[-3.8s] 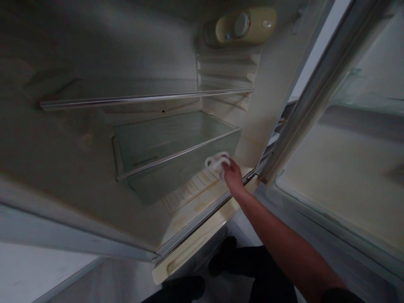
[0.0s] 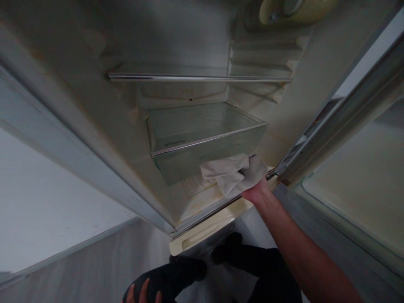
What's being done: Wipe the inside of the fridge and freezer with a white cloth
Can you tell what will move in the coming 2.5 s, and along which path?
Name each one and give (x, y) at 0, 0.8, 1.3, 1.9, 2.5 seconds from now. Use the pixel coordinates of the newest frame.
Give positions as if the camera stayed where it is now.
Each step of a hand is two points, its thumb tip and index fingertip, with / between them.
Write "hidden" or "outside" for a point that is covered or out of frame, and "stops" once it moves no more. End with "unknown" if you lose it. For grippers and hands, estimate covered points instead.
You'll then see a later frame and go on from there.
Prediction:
white cloth: (232, 173) (234, 225) (237, 228) (235, 217) (250, 224)
right hand: (247, 153)/(235, 158) (252, 201)/(244, 208) unknown

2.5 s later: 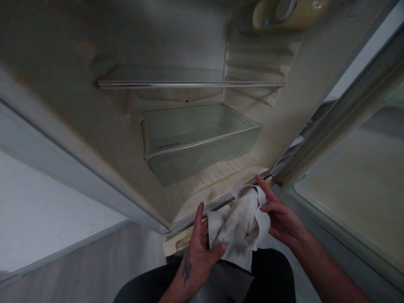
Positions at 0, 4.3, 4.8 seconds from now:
white cloth: (240, 226) (338, 1) (242, 84)
right hand: (261, 210)/(254, 179) (290, 3)/outside (297, 92)/(289, 80)

